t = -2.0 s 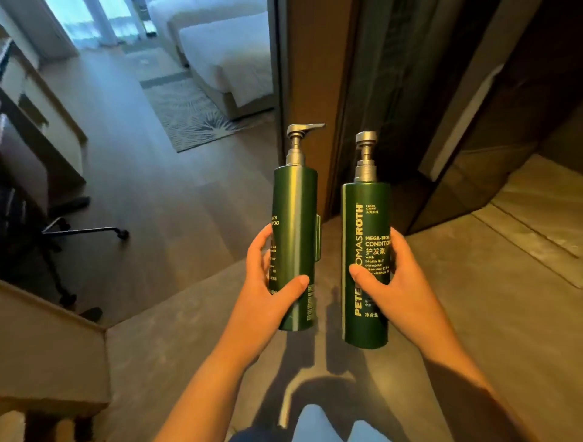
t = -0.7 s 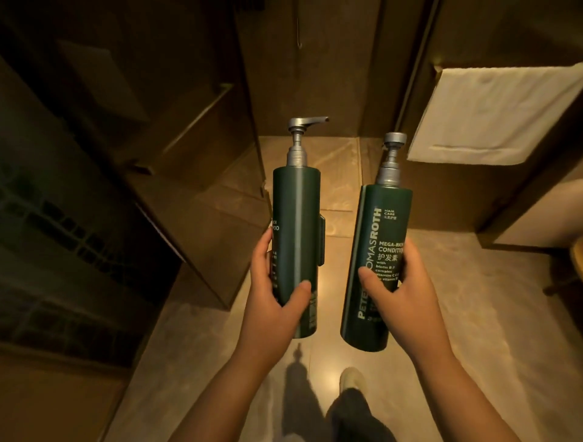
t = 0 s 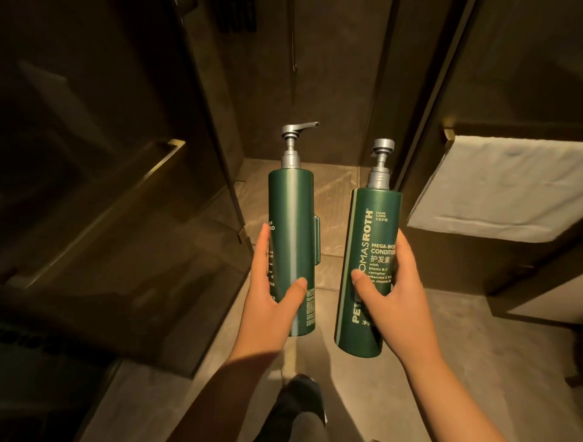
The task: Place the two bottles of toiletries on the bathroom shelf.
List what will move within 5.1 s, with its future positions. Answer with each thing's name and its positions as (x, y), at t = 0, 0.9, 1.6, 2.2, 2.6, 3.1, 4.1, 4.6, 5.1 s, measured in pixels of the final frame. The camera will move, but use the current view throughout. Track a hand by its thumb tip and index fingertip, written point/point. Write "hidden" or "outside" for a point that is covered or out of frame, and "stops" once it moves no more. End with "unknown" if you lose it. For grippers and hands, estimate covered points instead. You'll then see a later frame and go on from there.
green shampoo pump bottle: (291, 241) (306, 15) outside outside outside outside outside outside outside
green conditioner pump bottle: (369, 259) (326, 43) (267, 8) outside outside outside outside outside outside
left hand: (302, 278)/(266, 222) (311, 79)/(289, 58) (260, 38)/(240, 24) (232, 4)/outside outside outside outside outside outside
right hand: (348, 274)/(379, 222) (321, 75)/(328, 53) (266, 34)/(269, 12) outside outside outside outside outside outside

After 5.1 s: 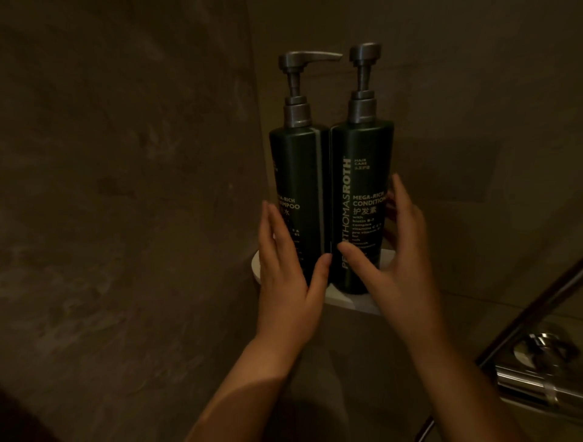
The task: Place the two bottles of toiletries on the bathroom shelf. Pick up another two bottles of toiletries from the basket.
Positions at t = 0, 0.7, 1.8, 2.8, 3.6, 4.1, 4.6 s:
green shampoo pump bottle: (302, 196) (300, 191) (278, 178) (189, 289) hidden hidden hidden
green conditioner pump bottle: (360, 193) (355, 190) (319, 179) (256, 290) hidden hidden hidden
left hand: (334, 253)/(275, 202) (319, 287)/(314, 242) (319, 262)/(295, 229) outside unknown
right hand: (344, 241)/(394, 174) (360, 269)/(362, 234) (327, 264)/(322, 217) outside outside outside outside

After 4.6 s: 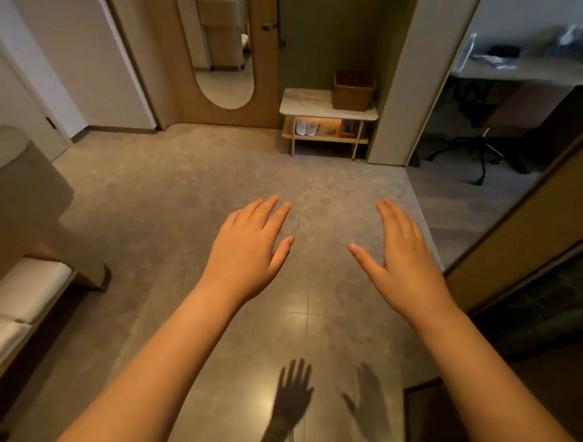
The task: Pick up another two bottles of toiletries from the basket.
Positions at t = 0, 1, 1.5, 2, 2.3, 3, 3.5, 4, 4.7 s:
left hand: (290, 237)/(282, 203) (342, 98)/(342, 82) (331, 68)/(331, 58) (348, 50)/(348, 43) (364, 41)/(364, 34) (360, 38)/(360, 34) (355, 42)/(355, 39) (353, 55)/(352, 51) (349, 83)/(347, 80)
right hand: (351, 244)/(380, 197) (364, 83)/(377, 72) (344, 64)/(355, 50) (361, 48)/(368, 40) (378, 39)/(385, 31) (373, 43)/(379, 35) (366, 42)/(372, 36) (365, 57)/(368, 52) (359, 84)/(362, 80)

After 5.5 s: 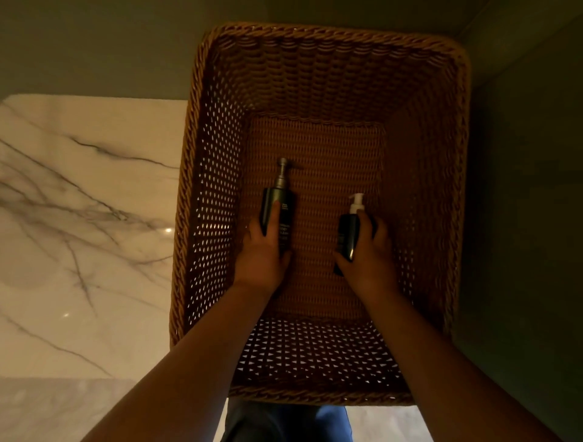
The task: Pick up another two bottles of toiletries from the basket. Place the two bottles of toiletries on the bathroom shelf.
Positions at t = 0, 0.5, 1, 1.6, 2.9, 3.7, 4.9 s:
green body cleanser pump bottle: (277, 224) (284, 239) (229, 311) hidden hidden hidden hidden
small blue bottle with white pump: (351, 237) (356, 245) (415, 268) hidden hidden hidden hidden
left hand: (289, 246)/(273, 199) (288, 264)/(270, 211) (265, 347)/(148, 219) unknown
right hand: (332, 249)/(362, 207) (335, 266)/(368, 218) (348, 307)/(446, 194) unknown

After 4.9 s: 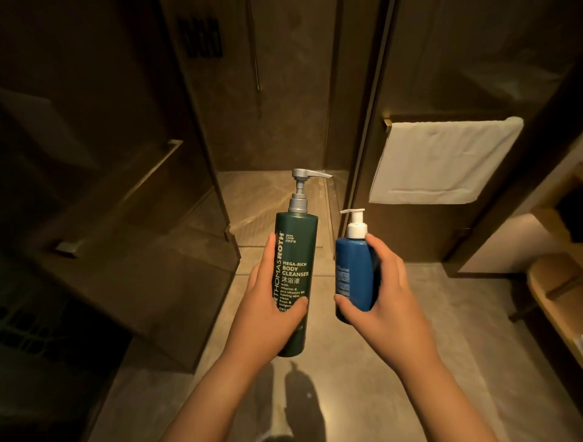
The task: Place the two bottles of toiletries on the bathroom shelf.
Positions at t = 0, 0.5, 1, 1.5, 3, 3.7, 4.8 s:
green body cleanser pump bottle: (294, 273) (279, 161) (269, 118) (268, 73) (170, 20) outside outside
small blue bottle with white pump: (355, 272) (313, 148) (295, 108) (290, 63) (179, 12) outside outside
left hand: (305, 296)/(271, 234) (288, 179)/(265, 136) (276, 132)/(258, 99) (274, 84)/(256, 58) (180, 31)/(157, 7) outside outside
right hand: (332, 300)/(363, 237) (300, 167)/(317, 125) (286, 124)/(298, 91) (284, 76)/(290, 49) (181, 25)/outside outside (113, 12)/outside

